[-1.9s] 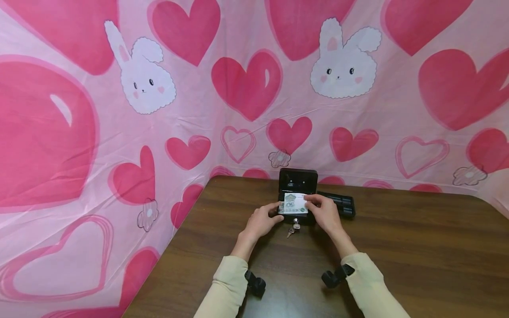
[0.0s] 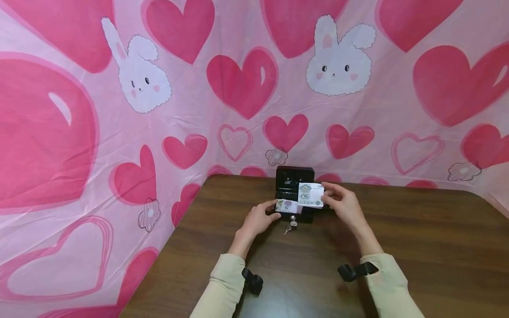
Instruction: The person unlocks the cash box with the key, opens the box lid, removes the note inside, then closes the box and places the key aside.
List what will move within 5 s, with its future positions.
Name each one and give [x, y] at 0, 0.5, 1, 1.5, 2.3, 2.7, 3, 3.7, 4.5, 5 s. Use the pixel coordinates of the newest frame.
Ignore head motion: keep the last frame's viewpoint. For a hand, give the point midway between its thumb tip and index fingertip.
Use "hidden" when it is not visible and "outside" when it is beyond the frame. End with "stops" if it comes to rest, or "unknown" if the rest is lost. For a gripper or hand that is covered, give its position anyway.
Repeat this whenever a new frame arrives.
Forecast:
green 50 yuan banknote: [311, 195] [315, 196] [320, 198] [324, 201] [330, 207] [329, 211] [329, 215] [327, 220] [328, 222] [325, 225]
right hand: [323, 191] [328, 191] [333, 193] [338, 195] [341, 199] [340, 203] [338, 209] [338, 215] stops

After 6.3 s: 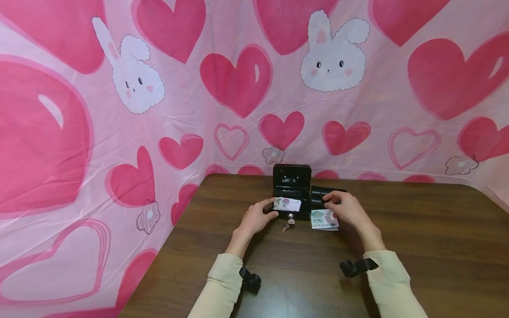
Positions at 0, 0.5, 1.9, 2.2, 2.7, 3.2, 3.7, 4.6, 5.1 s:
right hand: [327, 203] [323, 202] [307, 202] [303, 202] [301, 202] [299, 203] [297, 205] [294, 205] [293, 203]

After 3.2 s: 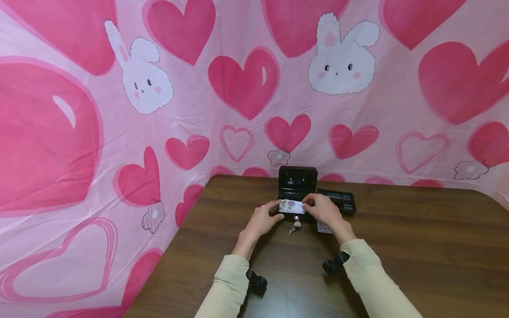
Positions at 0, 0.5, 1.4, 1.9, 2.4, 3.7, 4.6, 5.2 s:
purple 5 yuan banknote: [295, 207] [294, 206] [291, 206] [292, 207] [293, 205] [303, 198] [314, 196] [318, 196]
right hand: [304, 206] [302, 208] [299, 208] [298, 207] [300, 203] [315, 195] [325, 193] [329, 191]

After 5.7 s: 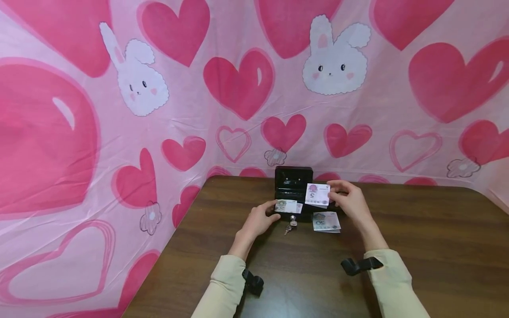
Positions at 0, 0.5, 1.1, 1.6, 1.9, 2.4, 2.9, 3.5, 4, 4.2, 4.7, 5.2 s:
purple 5 yuan banknote: [317, 194] [324, 196] [331, 199] [336, 202] [340, 205] [346, 210] [352, 214] [353, 220] [351, 224] stops
right hand: [330, 189] [336, 190] [343, 192] [348, 193] [351, 197] [356, 202] [362, 208] [362, 214] [362, 210] [358, 209] [351, 206] [344, 204]

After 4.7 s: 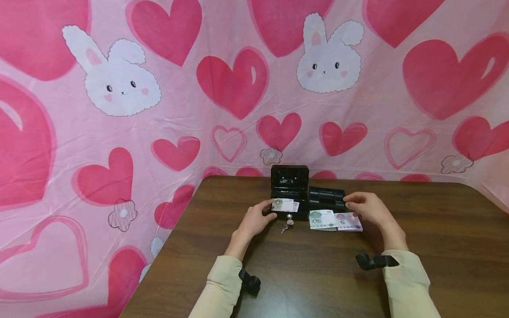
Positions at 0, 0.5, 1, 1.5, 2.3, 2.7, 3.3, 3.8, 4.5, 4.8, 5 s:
right hand: [347, 204] [339, 202] [332, 201] [325, 200] [313, 202] [308, 203] [300, 204] [295, 205] [290, 205] stops

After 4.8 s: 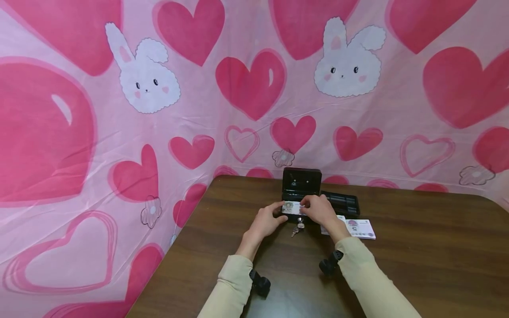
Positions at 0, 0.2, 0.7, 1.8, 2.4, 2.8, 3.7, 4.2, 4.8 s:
brown 20 yuan banknote: [293, 208] [292, 206] [294, 206] [302, 201] [307, 201] [311, 200] [318, 204] [322, 212] [327, 227]
right hand: [301, 208] [300, 207] [301, 204] [313, 198] [318, 194] [323, 194] [331, 198] [334, 205] [339, 219]

